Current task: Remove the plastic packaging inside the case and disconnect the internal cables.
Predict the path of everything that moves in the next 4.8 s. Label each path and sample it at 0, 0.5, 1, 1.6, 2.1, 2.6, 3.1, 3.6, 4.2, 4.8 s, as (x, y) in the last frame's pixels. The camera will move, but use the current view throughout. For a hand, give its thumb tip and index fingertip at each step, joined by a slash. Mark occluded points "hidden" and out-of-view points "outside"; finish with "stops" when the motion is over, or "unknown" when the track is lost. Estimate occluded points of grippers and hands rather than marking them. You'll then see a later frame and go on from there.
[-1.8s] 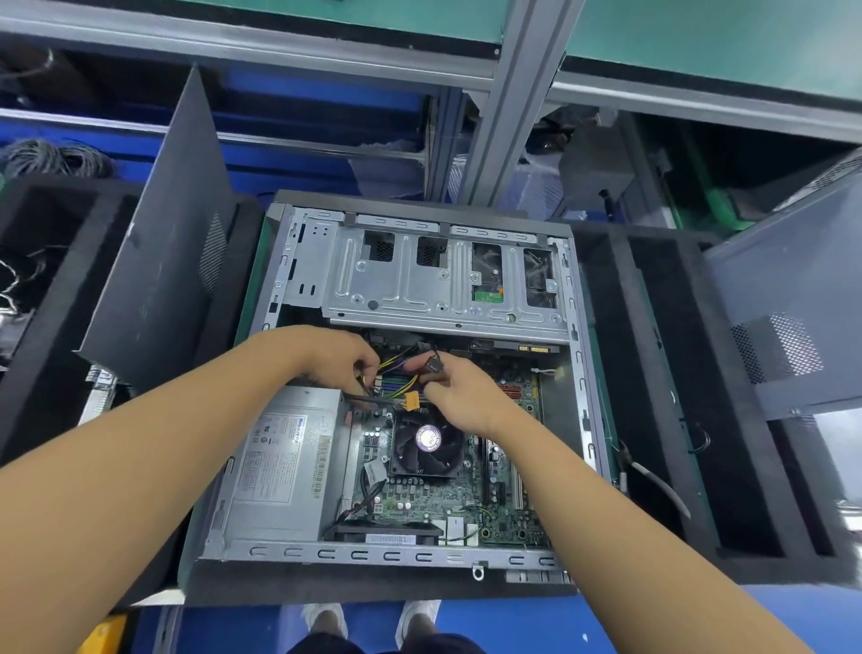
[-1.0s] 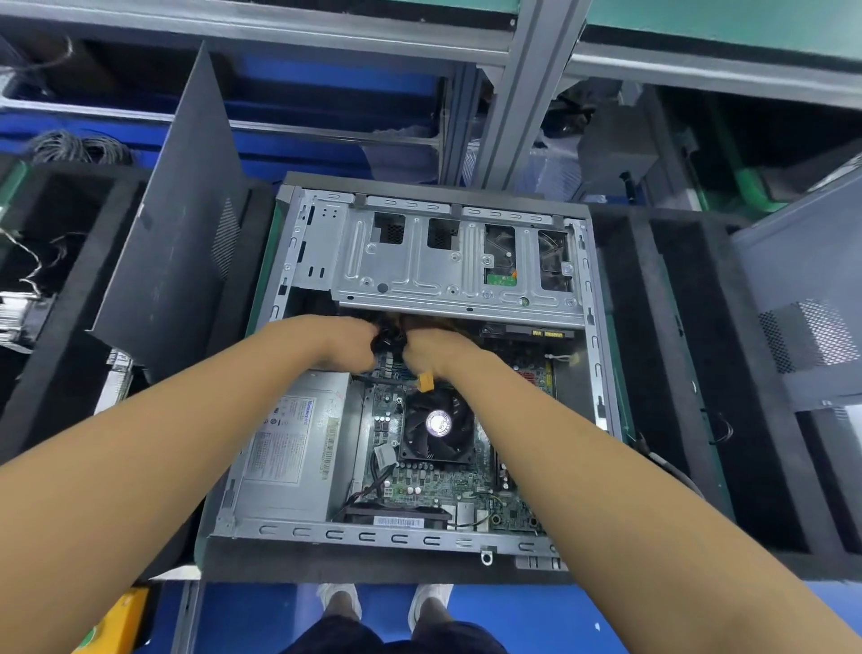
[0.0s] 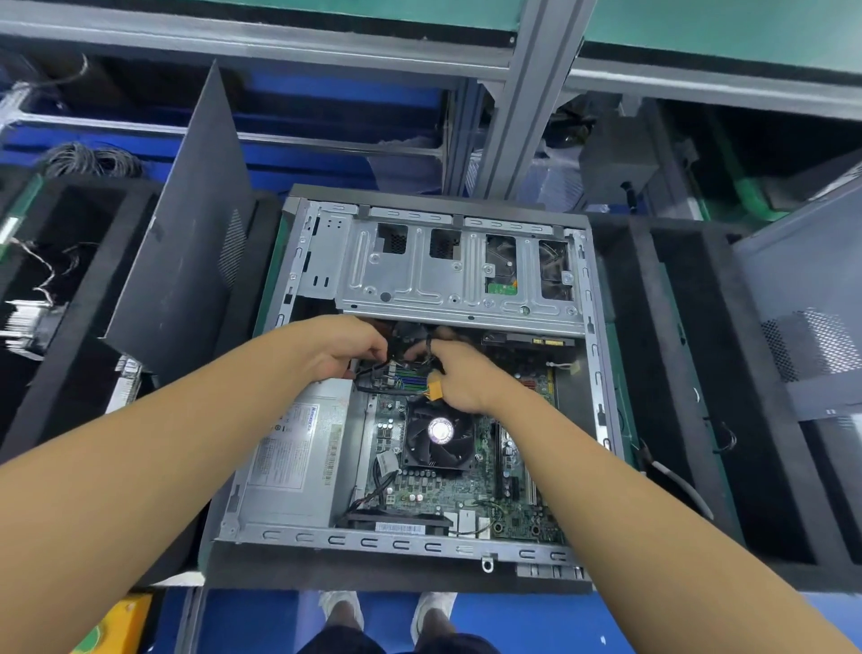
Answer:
black and yellow power cable bundle: (400, 349) (393, 345) (394, 344) (405, 347) (407, 344) (401, 347) (386, 347) (375, 340) (383, 354) (391, 356)
left hand: (381, 359)/(386, 349) (375, 369)/(383, 365) (378, 364)/(373, 347) (392, 353)/(378, 347) (372, 361)/(368, 365) (357, 353)/(355, 357) (379, 360)/(371, 369) (387, 376)/(376, 354) (359, 379)/(364, 372) (381, 395)/(356, 398)
right hand: (432, 372)/(407, 357) (427, 341)/(436, 351) (425, 349)/(425, 348) (425, 346)/(424, 353) (423, 349)/(421, 338) (427, 351)/(433, 365) (401, 351)/(404, 369) (404, 356)/(404, 368) (439, 363)/(428, 342) (472, 383)/(443, 371)

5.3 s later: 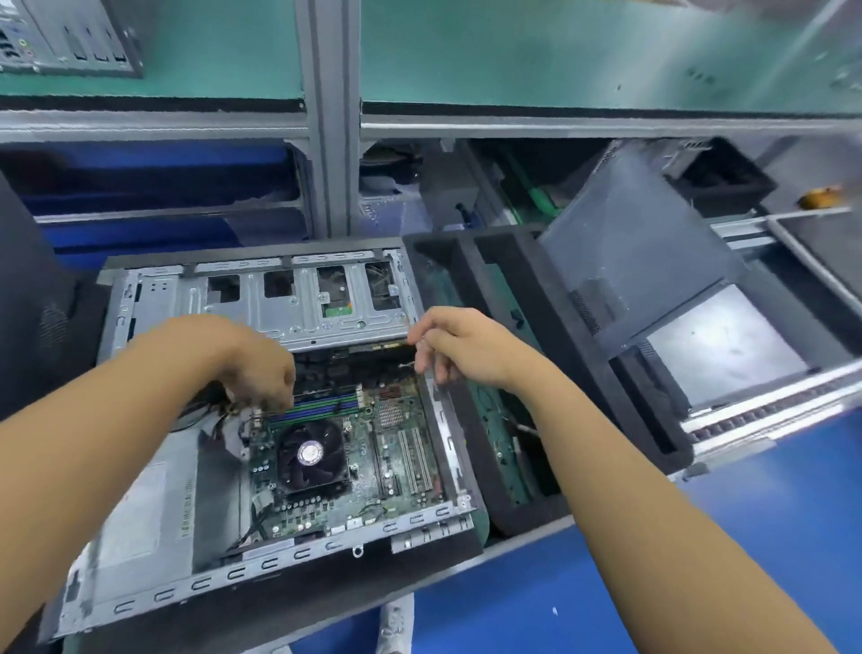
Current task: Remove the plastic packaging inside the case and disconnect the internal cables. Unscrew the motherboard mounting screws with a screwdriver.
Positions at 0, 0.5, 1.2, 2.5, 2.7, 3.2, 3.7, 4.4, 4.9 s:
yellow and black screwdriver: hidden (451, 412) (453, 325) (396, 461) (394, 477) (395, 480) (395, 482) (390, 498) (390, 501)
left hand: (291, 405)/(278, 411) (460, 344)/(455, 359) (376, 362)/(377, 372) (378, 473)/(347, 485) (381, 487)/(367, 483) (361, 481)/(361, 487) (365, 487)/(362, 489) (362, 485)/(356, 486) (365, 490)/(353, 491)
right hand: (436, 336)/(414, 346) (460, 412)/(473, 408) (447, 321)/(456, 319) (387, 468)/(390, 449) (385, 480)/(390, 461) (385, 481)/(389, 462) (388, 482)/(391, 467) (390, 481)/(401, 471) (389, 484)/(400, 472)

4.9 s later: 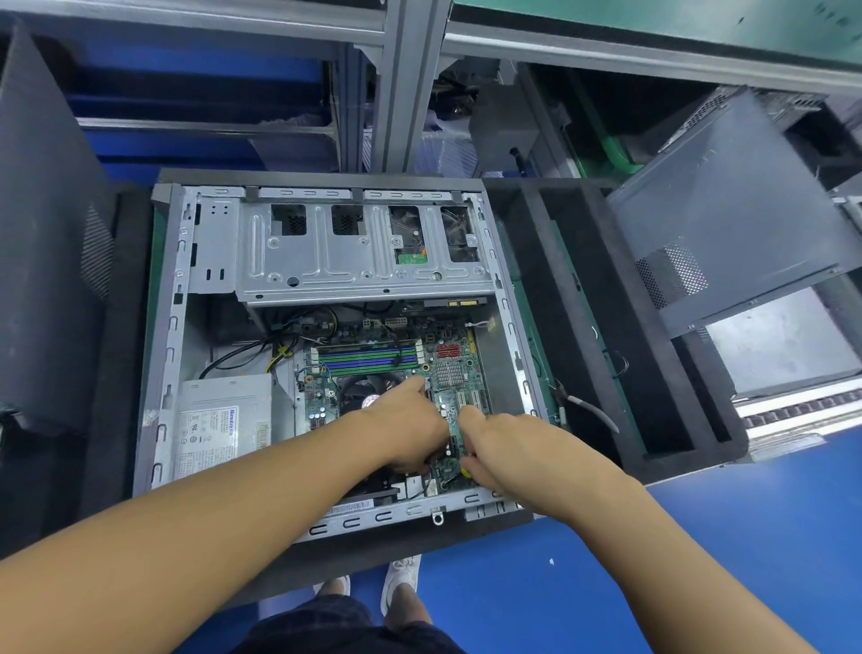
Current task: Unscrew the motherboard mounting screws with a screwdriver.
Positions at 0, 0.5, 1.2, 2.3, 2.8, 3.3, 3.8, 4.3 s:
left hand: (423, 448)/(411, 448) (425, 452)/(413, 448) (427, 454)/(413, 448) (452, 465)/(439, 463) (441, 462)/(438, 456) (461, 469)/(466, 458) (464, 479)/(473, 471) (463, 474)/(465, 462)
right hand: (464, 451)/(477, 441) (464, 450)/(477, 442) (466, 450)/(477, 442) (447, 438)/(489, 446) (452, 451)/(487, 456) (464, 461)/(470, 437) (456, 443)/(489, 432) (479, 470)/(466, 451)

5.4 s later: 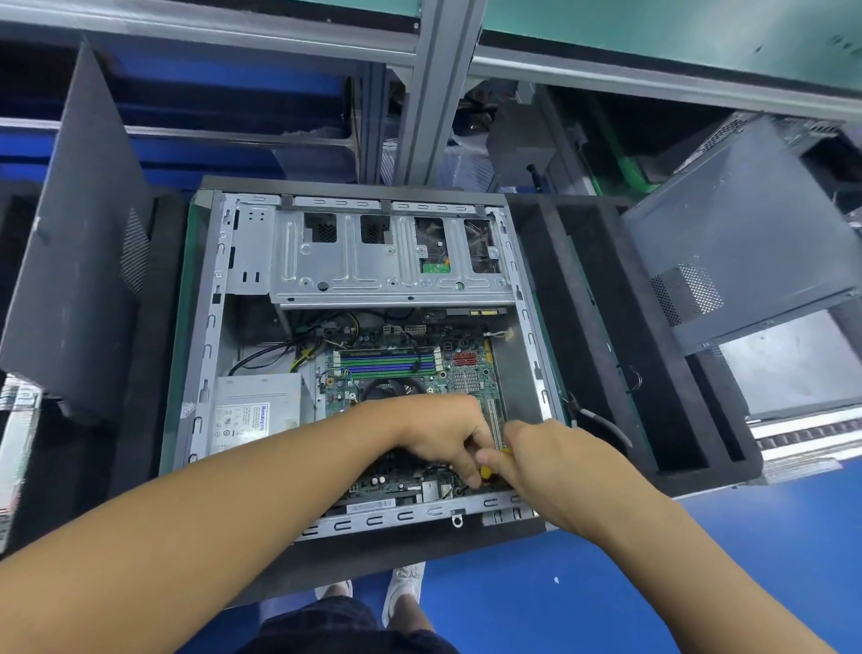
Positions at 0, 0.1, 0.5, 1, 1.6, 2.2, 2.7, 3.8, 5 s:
right hand: (478, 451)/(516, 452) (478, 459)/(496, 446) (492, 480)/(486, 464) (491, 464)/(485, 442) (497, 463)/(491, 445) (504, 462)/(493, 453) (498, 455)/(497, 444) (488, 440)/(495, 429) (503, 455)/(493, 448)

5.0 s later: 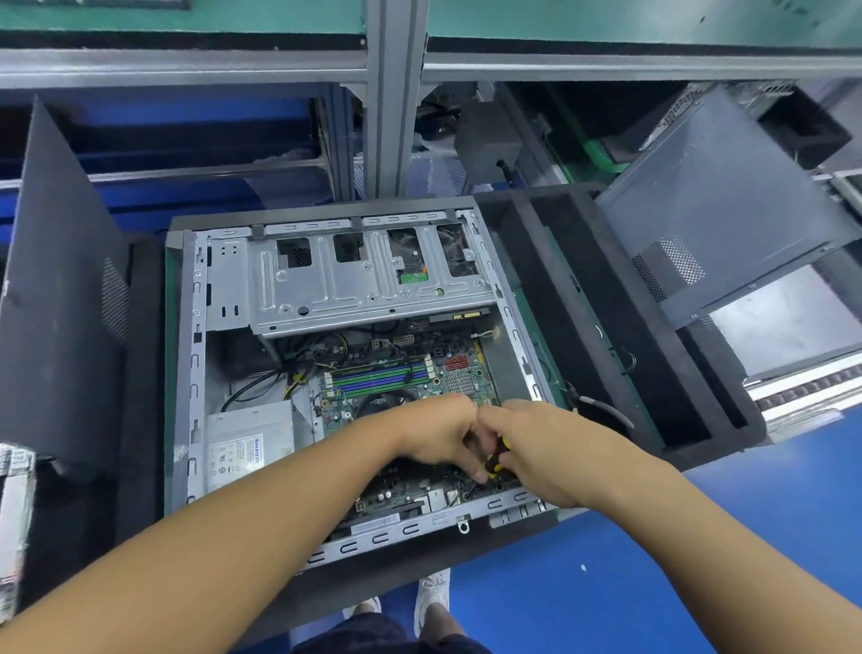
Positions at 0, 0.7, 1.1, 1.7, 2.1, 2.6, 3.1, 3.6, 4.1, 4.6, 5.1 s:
yellow and black screwdriver: (498, 458) (493, 454) (490, 459) (494, 456) (494, 449) (516, 440) (545, 381) (610, 314) (722, 373) (733, 373) (643, 340)
left hand: (485, 479)/(482, 467) (492, 482)/(486, 461) (480, 479)/(481, 459) (487, 473)/(489, 456) (486, 474)/(487, 443) (471, 471)/(481, 455) (478, 435)/(488, 416) (508, 346)/(512, 352) (605, 380)/(609, 393) (590, 373)/(588, 375) (521, 317)/(553, 330)
right hand: (501, 453)/(490, 447) (486, 455)/(489, 437) (491, 440)/(494, 432) (491, 439)/(492, 431) (483, 439)/(488, 436) (516, 415)/(510, 418) (558, 354)/(558, 357) (656, 283)/(645, 299) (749, 363)/(743, 365) (755, 364)/(752, 363) (681, 276)/(682, 291)

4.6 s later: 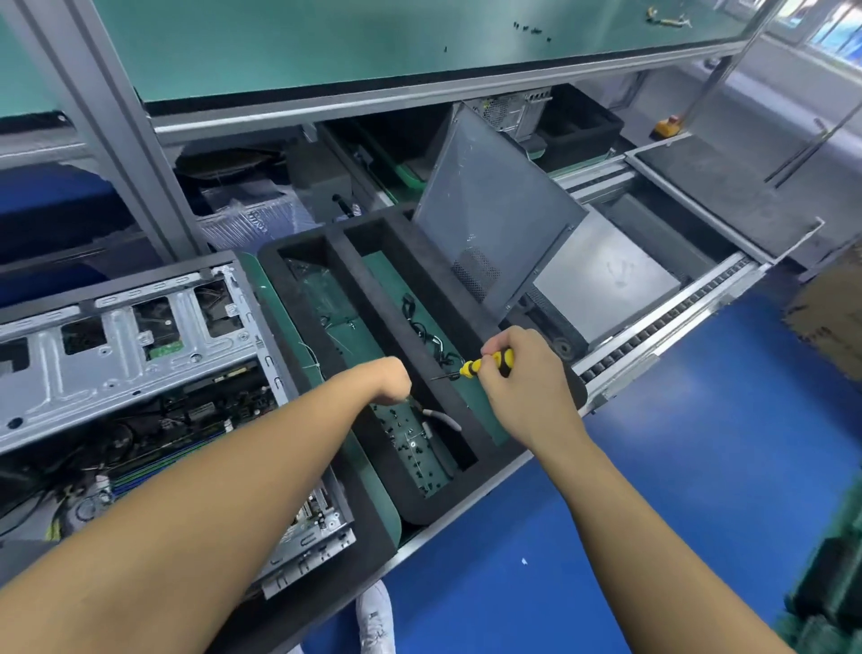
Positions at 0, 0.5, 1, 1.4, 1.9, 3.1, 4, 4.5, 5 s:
yellow and black screwdriver: (473, 367) (315, 374) (259, 487) (271, 488) (271, 493) (272, 527) (278, 525) (266, 521) (277, 519)
left hand: (398, 391)/(406, 392) (269, 365)/(295, 371) (275, 492)/(271, 498) (306, 520)/(322, 496) (302, 518)/(309, 499) (301, 523)/(302, 512) (306, 524)/(285, 516) (318, 529)/(306, 533) (317, 529)/(311, 526)
right hand: (488, 354)/(484, 354) (332, 304)/(333, 319) (237, 484)/(236, 465) (258, 497)/(248, 474) (264, 507)/(258, 480) (249, 493)/(279, 463) (296, 489)/(288, 484) (254, 502)/(283, 474) (302, 502)/(273, 506)

